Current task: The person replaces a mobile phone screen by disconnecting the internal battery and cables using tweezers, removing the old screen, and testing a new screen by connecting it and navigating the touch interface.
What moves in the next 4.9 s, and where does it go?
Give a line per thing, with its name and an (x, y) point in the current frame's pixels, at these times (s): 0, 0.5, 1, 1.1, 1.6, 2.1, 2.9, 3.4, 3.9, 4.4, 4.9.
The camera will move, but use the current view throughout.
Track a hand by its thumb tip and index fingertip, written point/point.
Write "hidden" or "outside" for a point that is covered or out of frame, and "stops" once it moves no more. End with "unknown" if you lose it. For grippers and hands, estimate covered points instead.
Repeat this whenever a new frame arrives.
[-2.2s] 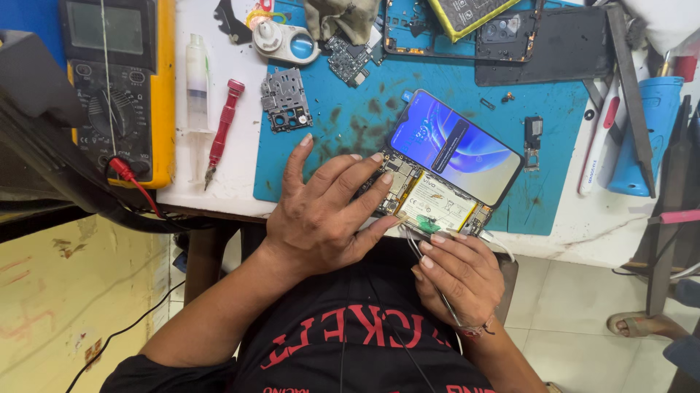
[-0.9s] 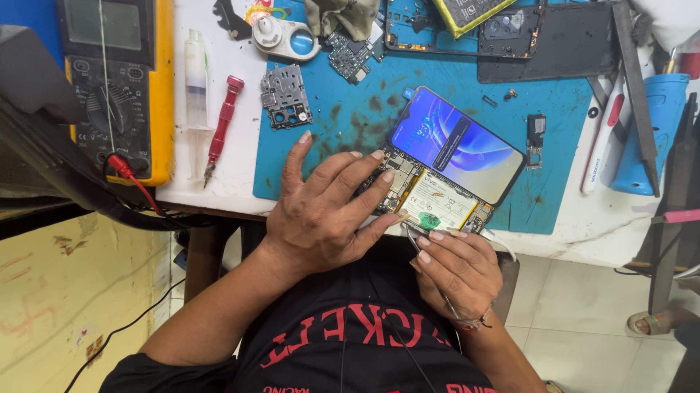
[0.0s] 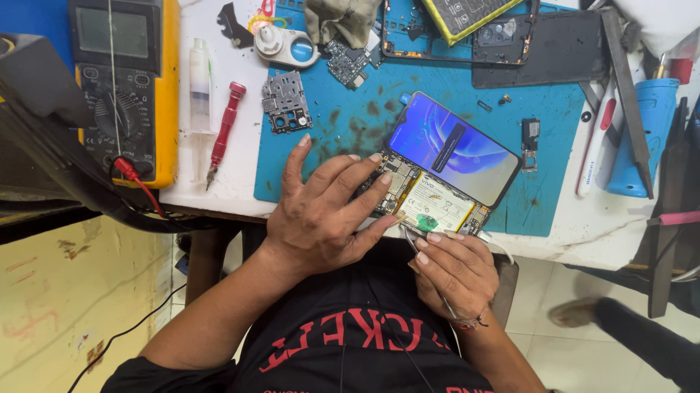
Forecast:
curved metal tweezers: (434, 281) (435, 281) (434, 280) (433, 279) (452, 279) (492, 255) (569, 210) (527, 196) (495, 192) (516, 197) (533, 193)
right hand: (412, 256)/(418, 257) (413, 256)/(419, 255) (412, 255)/(419, 256) (412, 256)/(419, 256) (436, 269)/(454, 263) (427, 211)/(473, 166) (545, 217)/(546, 191) (498, 198)/(502, 170) (466, 213)/(474, 169) (497, 201)/(492, 174) (518, 191)/(506, 168)

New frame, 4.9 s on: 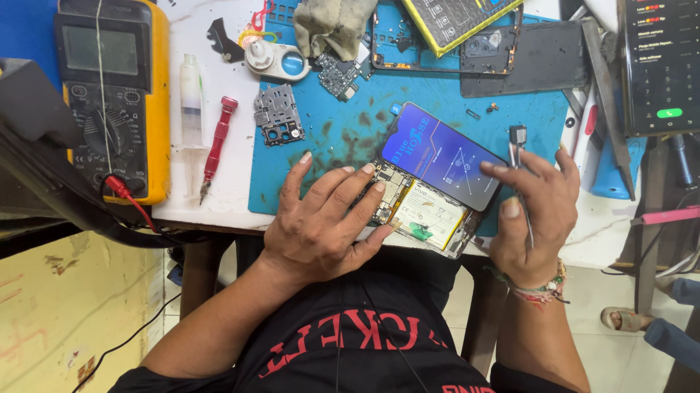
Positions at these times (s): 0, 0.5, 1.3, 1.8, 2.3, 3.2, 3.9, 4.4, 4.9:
curved metal tweezers: (523, 196) (530, 196) (493, 210) (522, 186) (525, 214) (514, 199) (527, 185) (496, 191) (518, 174)
right hand: (509, 195)/(497, 172) (512, 203)/(511, 170) (475, 223)/(466, 196) (510, 188)/(496, 166) (533, 219)/(499, 194) (494, 198)/(488, 177) (512, 186)/(498, 172) (472, 220)/(467, 190) (511, 194)/(492, 175)

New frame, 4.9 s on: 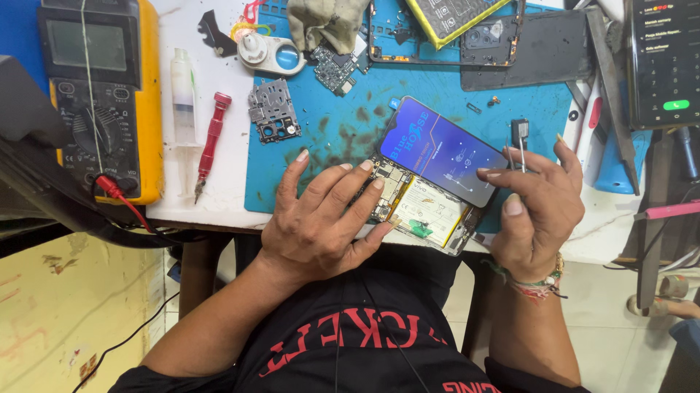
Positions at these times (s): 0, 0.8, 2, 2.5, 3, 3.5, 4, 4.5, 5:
curved metal tweezers: (521, 175) (539, 181) (521, 261) (483, 266) (436, 276) (463, 277) (468, 254) (475, 234) (495, 226)
opened phone body with exposed battery: (419, 205) (420, 206) (420, 208) (403, 206) (376, 185) (377, 175) stops
Blue Horse replacement phone screen: (442, 151) (442, 151) (442, 151) (439, 158) (429, 157) (436, 164) stops
white charging cable: (486, 247) (486, 247) (486, 247) (457, 259) (429, 271) (404, 282) stops
left hand: (390, 223)/(378, 180) (390, 225)/(378, 183) (391, 224)/(370, 172) (384, 219)/(356, 183) (369, 214)/(355, 203) (362, 211)/(352, 192) (365, 204)/(353, 188) stops
right hand: (513, 195)/(493, 175) (537, 201)/(511, 182) (476, 248)/(504, 239) (423, 261)/(462, 258) (393, 273)/(416, 270) (433, 259)/(441, 258) (422, 265)/(447, 245) (427, 251)/(452, 224) (448, 230)/(474, 209)

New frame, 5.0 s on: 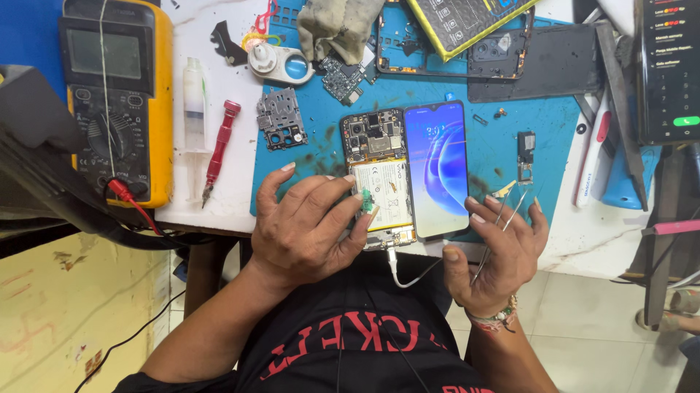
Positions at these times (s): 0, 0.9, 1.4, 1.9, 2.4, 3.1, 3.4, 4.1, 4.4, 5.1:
curved metal tweezers: (494, 237) (496, 248) (537, 241) (515, 84) (490, 129) (476, 160) (473, 162) (466, 167) (455, 184) (448, 193)
opened phone body with exposed battery: (378, 179) (380, 180) (377, 182) (381, 173) (382, 165) (381, 164) (381, 165) (382, 167) stops
left hand: (368, 212)/(356, 198) (368, 216)/(352, 209) (387, 237)/(368, 181) (396, 127)/(398, 102) (397, 115)/(388, 106) (392, 118)/(383, 117) (391, 120)/(385, 117) (390, 121)/(382, 118) stops
right hand: (448, 240)/(475, 220) (460, 243)/(475, 237) (536, 241)/(545, 191) (478, 82)/(472, 51) (447, 136)/(454, 112) (430, 158)/(439, 135) (430, 159)/(435, 139) (430, 162)/(432, 141) (427, 169)/(428, 151) (426, 178)/(420, 154)

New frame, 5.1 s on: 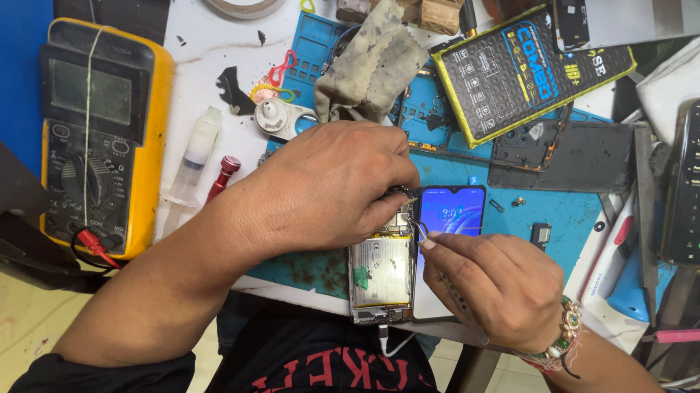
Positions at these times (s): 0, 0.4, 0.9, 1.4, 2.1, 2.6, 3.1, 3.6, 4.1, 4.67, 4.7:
left hand: (403, 206)/(394, 195) (402, 204)/(395, 192) (401, 204)/(400, 185) (388, 267)/(386, 218) (396, 265)/(386, 214) (396, 265)/(386, 216) (397, 271)/(384, 216) (398, 269)/(384, 216) (398, 269)/(384, 216) (345, 284)/(329, 257) (340, 286)/(325, 260)

